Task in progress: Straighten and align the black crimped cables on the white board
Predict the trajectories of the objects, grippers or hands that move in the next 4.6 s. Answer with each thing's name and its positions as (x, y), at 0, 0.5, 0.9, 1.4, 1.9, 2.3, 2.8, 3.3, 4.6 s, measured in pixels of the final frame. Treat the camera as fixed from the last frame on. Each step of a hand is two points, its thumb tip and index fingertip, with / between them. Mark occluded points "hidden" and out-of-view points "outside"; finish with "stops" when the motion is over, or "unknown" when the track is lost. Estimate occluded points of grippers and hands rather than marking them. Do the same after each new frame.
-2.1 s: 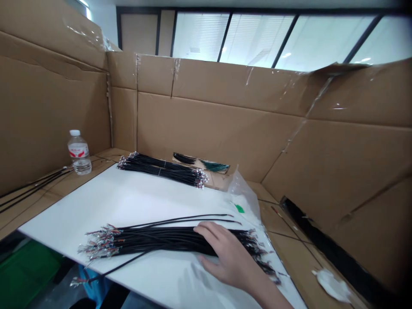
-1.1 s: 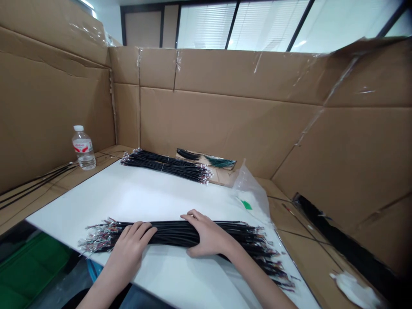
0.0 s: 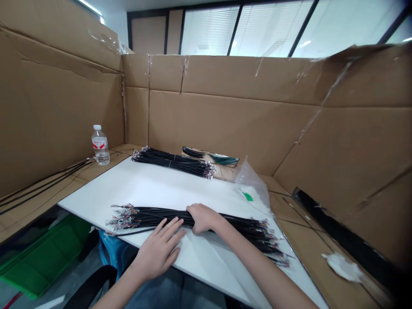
loose bundle of black crimped cables: (188, 219) (189, 219) (187, 219) (188, 218) (188, 211) (188, 197) (189, 152) (201, 68) (142, 180)
left hand: (176, 247)/(186, 232) (174, 248)/(184, 236) (174, 248)/(183, 238) (173, 248)/(180, 239) (173, 249)/(180, 240) stops
right hand: (194, 230)/(190, 217) (192, 228)/(191, 218) (193, 229)/(192, 218) (191, 227)/(191, 217) (191, 222)/(193, 213) (190, 207)/(192, 200) (191, 165)/(189, 158) (186, 93)/(196, 88) (146, 168)/(146, 170)

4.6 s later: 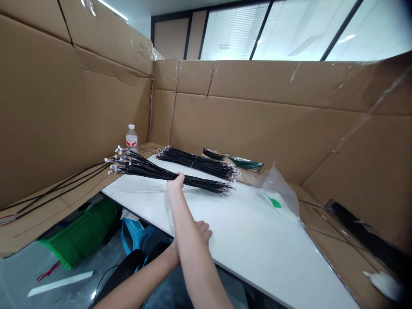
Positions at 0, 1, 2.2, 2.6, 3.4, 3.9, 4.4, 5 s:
loose bundle of black crimped cables: (171, 177) (173, 180) (176, 183) (177, 183) (175, 186) (175, 181) stops
left hand: (208, 241)/(208, 237) (207, 242)/(211, 237) (200, 198)/(200, 197) (185, 182)/(182, 178) (187, 192)/(182, 182) (187, 181)/(183, 175) (186, 185)/(183, 179) (188, 187)/(187, 178)
right hand: (175, 166)/(174, 168) (179, 171)/(176, 171) (205, 171)/(205, 168) (193, 185)/(193, 182) (192, 192)/(195, 184) (189, 182)/(193, 177) (192, 186)/(194, 181) (193, 184)/(196, 181)

